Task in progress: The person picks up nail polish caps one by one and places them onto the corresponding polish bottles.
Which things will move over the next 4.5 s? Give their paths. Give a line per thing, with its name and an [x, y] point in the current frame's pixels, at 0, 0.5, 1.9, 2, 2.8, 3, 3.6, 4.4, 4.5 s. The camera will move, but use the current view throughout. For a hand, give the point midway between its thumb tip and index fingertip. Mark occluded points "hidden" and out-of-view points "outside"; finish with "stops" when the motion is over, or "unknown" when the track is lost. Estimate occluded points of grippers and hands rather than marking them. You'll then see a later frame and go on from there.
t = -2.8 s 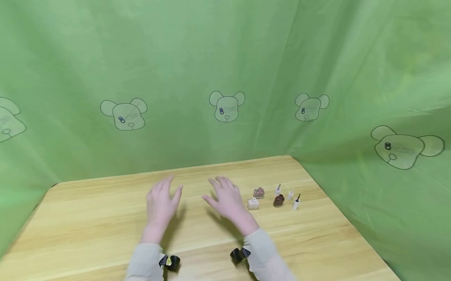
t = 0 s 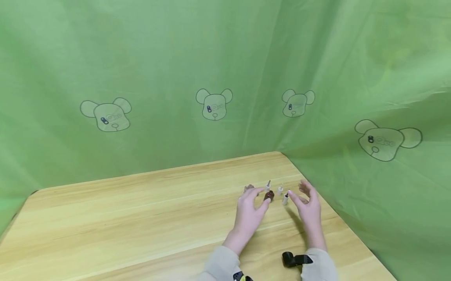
dark red nail polish bottle: [269, 196] [269, 196] [269, 197] [269, 197] [271, 201] [271, 203] [266, 208] [246, 219] [244, 220]
white cap with dark red brush: [285, 201] [285, 201] [287, 198] [287, 199] [287, 199] [287, 199] [283, 202] [269, 210] [265, 212]
left hand: [279, 192] [285, 192] [281, 194] [282, 194] [284, 201] [284, 203] [280, 208] [261, 218] [258, 219]
right hand: [306, 184] [298, 192] [296, 198] [296, 198] [295, 199] [295, 199] [292, 202] [278, 210] [274, 211]

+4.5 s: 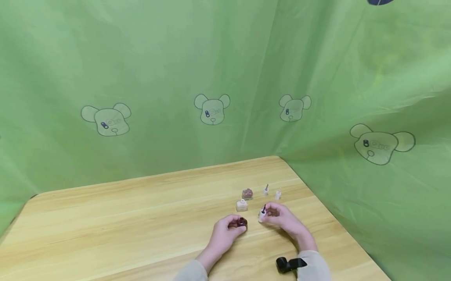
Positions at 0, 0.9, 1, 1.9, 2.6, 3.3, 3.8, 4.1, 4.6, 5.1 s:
dark red nail polish bottle: [241, 223] [209, 232] [205, 232] [181, 228] [171, 219] [169, 218] [171, 219] stops
white cap with dark red brush: [262, 215] [233, 228] [230, 229] [202, 219] [198, 210] [196, 209] stops
left hand: [256, 222] [224, 230] [220, 230] [195, 226] [185, 216] [184, 215] [186, 216] stops
right hand: [272, 215] [244, 228] [240, 228] [214, 218] [209, 211] [207, 209] stops

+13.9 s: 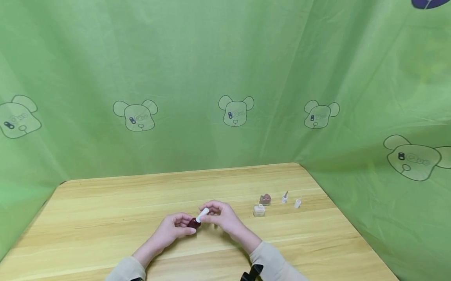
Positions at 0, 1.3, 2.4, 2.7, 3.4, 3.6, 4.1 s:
dark red nail polish bottle: [194, 225] [194, 225] [193, 224] [192, 223] [183, 215] [177, 210] [165, 202]
white cap with dark red brush: [202, 215] [203, 216] [202, 215] [201, 214] [188, 205] [181, 201] [166, 192]
left hand: [207, 225] [207, 225] [207, 224] [206, 223] [196, 214] [191, 210] [178, 202]
right hand: [212, 212] [214, 215] [212, 215] [212, 213] [221, 201] [225, 197] [238, 186]

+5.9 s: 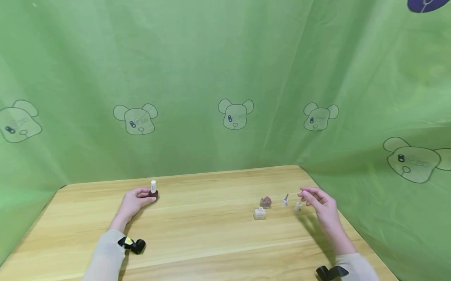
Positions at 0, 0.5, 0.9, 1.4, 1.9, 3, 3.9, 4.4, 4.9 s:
left hand: [167, 193] [167, 194] [167, 194] [161, 191] [154, 197] [204, 194] [245, 214] [258, 209] [267, 209]
right hand: [312, 190] [317, 190] [316, 193] [315, 193] [310, 197] [308, 204] stops

